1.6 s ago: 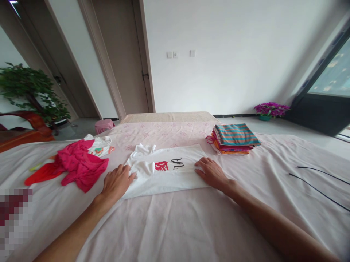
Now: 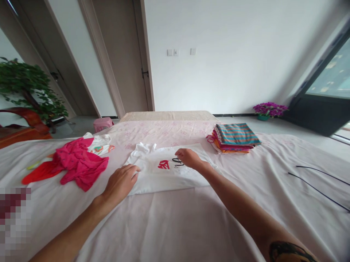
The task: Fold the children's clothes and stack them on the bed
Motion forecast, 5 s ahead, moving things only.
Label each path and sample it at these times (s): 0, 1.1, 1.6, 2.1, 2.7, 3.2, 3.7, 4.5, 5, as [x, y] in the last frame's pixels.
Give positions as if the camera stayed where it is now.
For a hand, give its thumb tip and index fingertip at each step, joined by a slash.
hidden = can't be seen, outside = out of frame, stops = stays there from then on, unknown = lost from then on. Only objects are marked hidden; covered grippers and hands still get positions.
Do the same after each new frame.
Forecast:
left hand: [136, 175]/[140, 172] [158, 170]/[157, 160] [140, 152]/[140, 148] [139, 148]/[136, 146] [130, 179]/[125, 177] [129, 176]/[127, 181] [126, 190]/[123, 186] [148, 179]/[150, 172] [148, 176]/[151, 170]
right hand: [179, 155]/[175, 155] [191, 172]/[187, 160] [198, 156]/[195, 153] [191, 149]/[186, 147] [195, 168]/[197, 164] [197, 165]/[201, 165] [201, 169]/[204, 168] [196, 187]/[189, 189] [194, 170]/[188, 162]

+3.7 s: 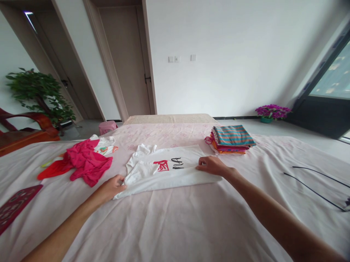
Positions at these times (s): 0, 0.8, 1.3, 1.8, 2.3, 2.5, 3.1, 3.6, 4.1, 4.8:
left hand: [128, 186]/[125, 182] [148, 176]/[151, 170] [148, 174]/[151, 169] unknown
right hand: [198, 168]/[201, 167] [191, 184]/[186, 185] [191, 168]/[186, 162] [189, 149]/[184, 147] [197, 161]/[192, 161] [197, 160]/[192, 160] [203, 161]/[200, 162] [189, 159]/[183, 155] [189, 163]/[193, 154] [202, 158]/[209, 157]

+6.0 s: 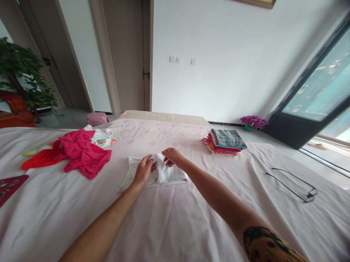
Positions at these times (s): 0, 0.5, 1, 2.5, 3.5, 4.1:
white T-shirt with red and black print: [159, 172] [162, 171] [164, 171] [155, 172] [159, 171] [165, 168]
left hand: [153, 160]/[152, 155] [162, 173]/[160, 162] [162, 173]/[163, 162] [145, 167]/[143, 158] [152, 180]/[147, 166] [144, 178]/[145, 166]
right hand: [162, 154]/[162, 156] [174, 161]/[173, 153] unknown

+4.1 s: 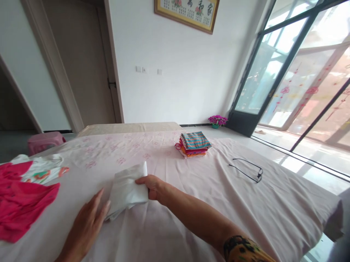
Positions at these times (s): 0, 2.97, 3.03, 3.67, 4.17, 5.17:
white T-shirt with red and black print: [129, 189] [192, 138] stops
pink dotted cartoon T-shirt: [19, 200] [15, 180] [32, 184] [90, 200] [111, 187] [109, 189]
left hand: [105, 209]/[107, 192] [44, 177]/[43, 174] [67, 180]/[68, 174] [57, 188]/[50, 190] [78, 208]/[80, 201] [57, 161]/[55, 162]
right hand: [135, 182]/[133, 180] [157, 169]/[154, 169] [152, 168]/[150, 168] [118, 190]/[115, 185] [157, 147]/[156, 147] [161, 147]/[159, 152]

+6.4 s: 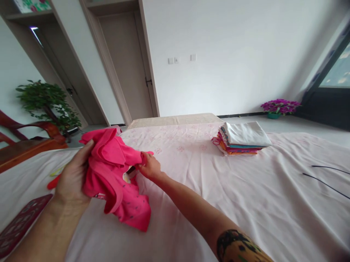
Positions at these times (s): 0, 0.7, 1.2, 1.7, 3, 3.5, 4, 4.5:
pink dotted cartoon T-shirt: [115, 175] [86, 191] [148, 135] [170, 154] [171, 172] [170, 171] [170, 166] [172, 165]
white garment with orange and green print: [98, 157] [98, 157] [98, 157] [98, 157] hidden [99, 165] stops
right hand: [136, 167]/[141, 153] [177, 149]/[172, 148] [210, 100]/[207, 96] [226, 161]/[213, 159] [196, 154]/[194, 148] [212, 189]/[200, 186] [220, 185]/[210, 178] [222, 166]/[217, 166]

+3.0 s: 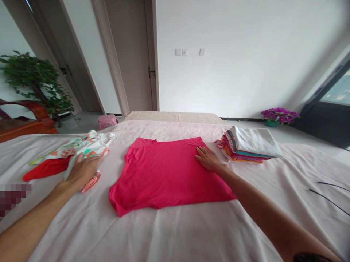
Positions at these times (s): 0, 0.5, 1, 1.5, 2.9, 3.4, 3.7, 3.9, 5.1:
pink dotted cartoon T-shirt: [168, 173] [170, 175] [170, 169] [173, 167] [172, 175] stops
right hand: [198, 157]/[196, 150] [216, 201]/[203, 196] [225, 197]/[214, 187] [229, 175]/[222, 173] [233, 187]/[224, 188] [173, 168]/[169, 169] [152, 170]/[154, 170] [158, 165]/[157, 166] [199, 146]/[192, 143]

